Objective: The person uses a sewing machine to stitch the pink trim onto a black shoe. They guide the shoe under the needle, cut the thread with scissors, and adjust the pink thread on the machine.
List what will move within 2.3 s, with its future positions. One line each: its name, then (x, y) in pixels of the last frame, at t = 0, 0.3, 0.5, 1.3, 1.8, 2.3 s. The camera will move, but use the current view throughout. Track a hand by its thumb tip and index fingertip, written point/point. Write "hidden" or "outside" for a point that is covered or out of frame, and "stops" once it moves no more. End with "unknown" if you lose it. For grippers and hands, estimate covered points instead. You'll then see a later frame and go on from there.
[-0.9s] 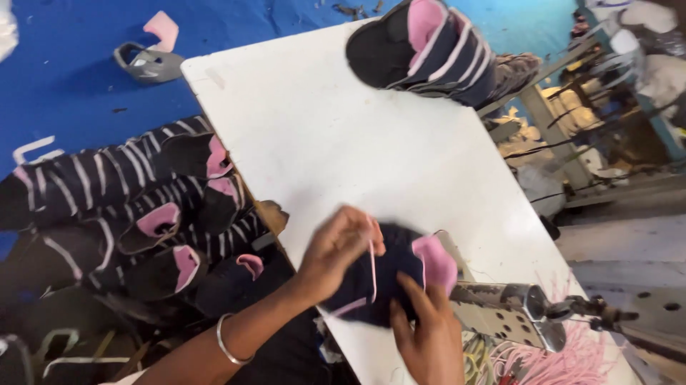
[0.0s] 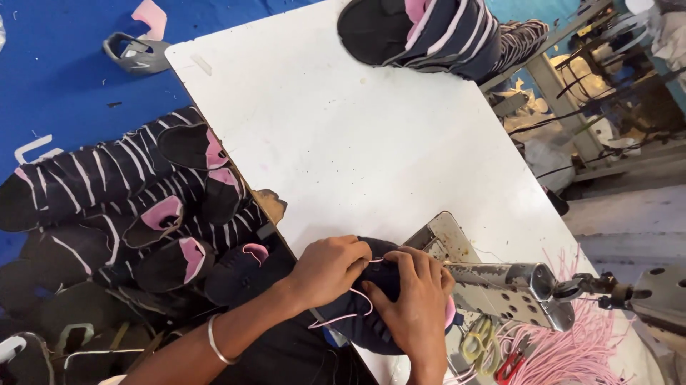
black shoe upper with pink lining: (384, 294) (382, 296) (382, 296) (395, 308) (400, 286) (398, 288)
pink lace: (366, 302) (366, 302) (369, 301) (376, 307) (415, 279) (405, 277)
left hand: (365, 262)/(365, 260) (366, 262)/(366, 260) (374, 262)/(373, 260) (400, 270)/(398, 262) (409, 334)/(403, 328) (384, 326)/(382, 322)
right hand: (365, 286)/(389, 257) (365, 286)/(389, 258) (367, 286)/(390, 259) (393, 344)/(424, 318) (385, 337)/(422, 308) (393, 332)/(429, 310)

